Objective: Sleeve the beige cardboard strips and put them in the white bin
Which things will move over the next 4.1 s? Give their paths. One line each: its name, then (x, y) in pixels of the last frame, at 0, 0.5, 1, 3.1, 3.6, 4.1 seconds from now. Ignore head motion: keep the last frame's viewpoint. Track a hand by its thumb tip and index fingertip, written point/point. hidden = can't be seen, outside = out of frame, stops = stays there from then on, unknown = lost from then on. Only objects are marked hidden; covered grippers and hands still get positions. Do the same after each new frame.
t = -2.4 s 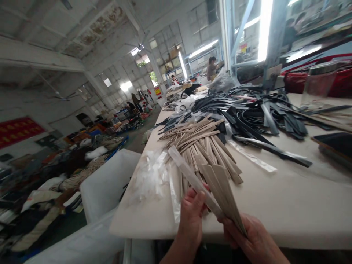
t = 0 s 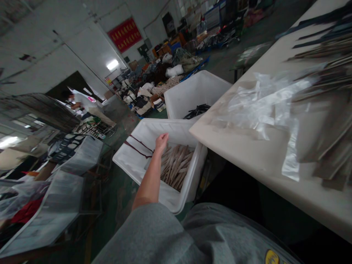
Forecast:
clear plastic sleeve: (293, 150) (293, 150) (304, 149) outside outside outside
left hand: (169, 134)/(169, 134) (259, 165)/(262, 152) (301, 176)/(310, 176) outside outside outside

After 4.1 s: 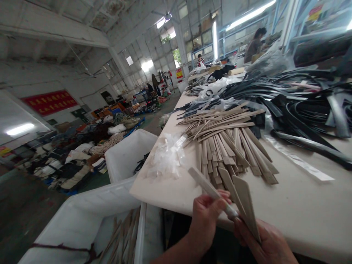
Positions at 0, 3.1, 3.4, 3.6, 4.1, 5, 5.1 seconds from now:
bunch of beige cardboard strips: (245, 205) hidden (282, 201) (279, 183) (212, 172) (220, 161) (220, 162)
beige cardboard strip: hidden hidden (270, 192) (270, 179) hidden hidden hidden
clear plastic sleeve: hidden hidden hidden hidden (199, 174) (213, 182) (214, 182)
left hand: (220, 195)/(223, 194) (185, 168)/(187, 164) (186, 162)/(186, 163) (185, 169)/(188, 169) (189, 192)/(198, 190) (217, 202)/(225, 204) (218, 203)/(227, 205)

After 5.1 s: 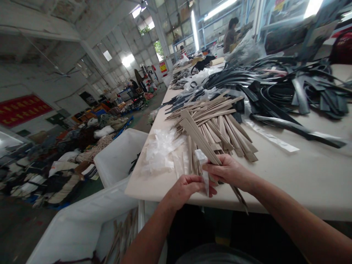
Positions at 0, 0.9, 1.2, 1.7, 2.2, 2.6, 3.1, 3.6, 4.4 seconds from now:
bunch of beige cardboard strips: (207, 149) (221, 159) (227, 160) (244, 178) (235, 192) (235, 189) (227, 179) (232, 165) (226, 165)
beige cardboard strip: hidden hidden hidden (225, 182) (219, 180) (220, 178) (212, 166) (217, 165) (212, 162)
clear plastic sleeve: (203, 169) (198, 172) (194, 170) (187, 165) (185, 166) (187, 165) (196, 154) (199, 154) (208, 158)
left hand: (208, 187)/(216, 187) (214, 169)/(218, 171) (204, 166)/(206, 169) (187, 157)/(189, 159) (192, 159)/(194, 161) (190, 160)/(192, 160) (213, 166)/(215, 168) (211, 156)/(213, 153) (206, 155)/(210, 154)
right hand: (201, 167)/(214, 176) (215, 176)/(218, 183) (230, 174)/(232, 188) (243, 199)/(246, 213) (243, 200)/(234, 192) (245, 199)/(237, 190) (228, 187)/(230, 197) (234, 181)/(236, 198) (226, 181)/(229, 194)

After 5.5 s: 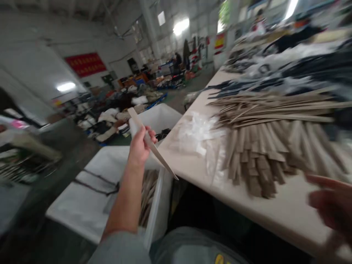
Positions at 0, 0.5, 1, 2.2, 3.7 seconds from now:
bunch of beige cardboard strips: hidden hidden outside (242, 176) (257, 190)
clear plastic sleeve: (221, 161) (221, 161) (221, 161) (237, 202) (252, 180)
left hand: (144, 126)/(148, 130) (149, 154)/(148, 155) (235, 220)/(231, 210) (243, 209)/(242, 216) (273, 205)/(273, 205)

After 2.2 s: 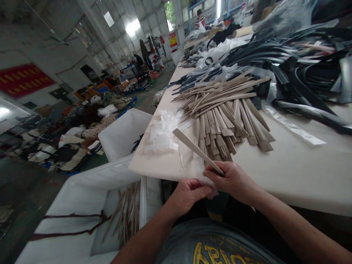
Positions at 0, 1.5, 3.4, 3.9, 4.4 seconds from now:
bunch of beige cardboard strips: (206, 158) (220, 166) hidden (82, 178) hidden
clear plastic sleeve: (208, 183) (215, 160) hidden (63, 165) hidden
left hand: (211, 188)/(213, 194) (230, 176)/(232, 175) unknown
right hand: (205, 173)/(211, 182) (231, 188)/(228, 201) unknown

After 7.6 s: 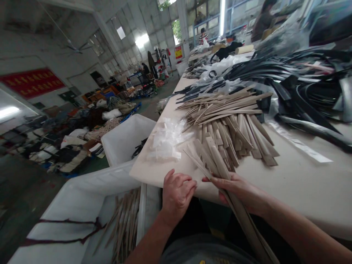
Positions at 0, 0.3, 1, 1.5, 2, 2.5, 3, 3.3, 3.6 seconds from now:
bunch of beige cardboard strips: (225, 183) (215, 169) (244, 174) (251, 212) (245, 204) (239, 204) (244, 197) (241, 191) (238, 190)
beige cardboard strip: hidden (188, 162) (215, 168) (227, 190) (224, 184) (221, 184) (216, 183) (212, 177) (208, 174)
clear plastic sleeve: (190, 170) (196, 186) (192, 171) (200, 164) (201, 166) (200, 164) (198, 162) (195, 157) (205, 170)
left hand: (194, 185)/(197, 184) (196, 195)/(191, 180) (199, 180)/(198, 182) (206, 170)/(207, 172) (202, 170)/(203, 171) (205, 169)/(206, 171) (211, 176)/(212, 178) (215, 177)/(218, 174) (213, 177)/(218, 176)
right hand: (210, 177)/(206, 183) (200, 174)/(203, 178) (232, 184)/(229, 194) (267, 223)/(253, 210) (257, 214)/(249, 204) (252, 212)/(243, 202) (237, 209)/(238, 226) (234, 201)/(239, 220) (230, 199)/(234, 216)

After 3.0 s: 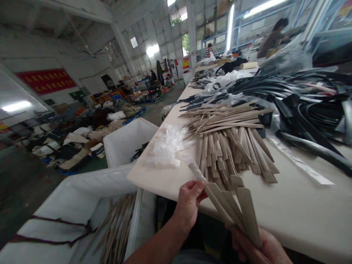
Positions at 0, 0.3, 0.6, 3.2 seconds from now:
bunch of beige cardboard strips: (239, 213) (237, 205) (234, 204) hidden
beige cardboard strip: (212, 194) (208, 188) (205, 184) hidden
clear plastic sleeve: (196, 172) (192, 166) (202, 180) hidden
left hand: (207, 187)/(208, 189) (211, 188)/(214, 186) (209, 188)/(214, 188) (176, 169)/(176, 167)
right hand: (231, 224)/(233, 244) (228, 215)/(233, 236) (224, 213)/(229, 232) unknown

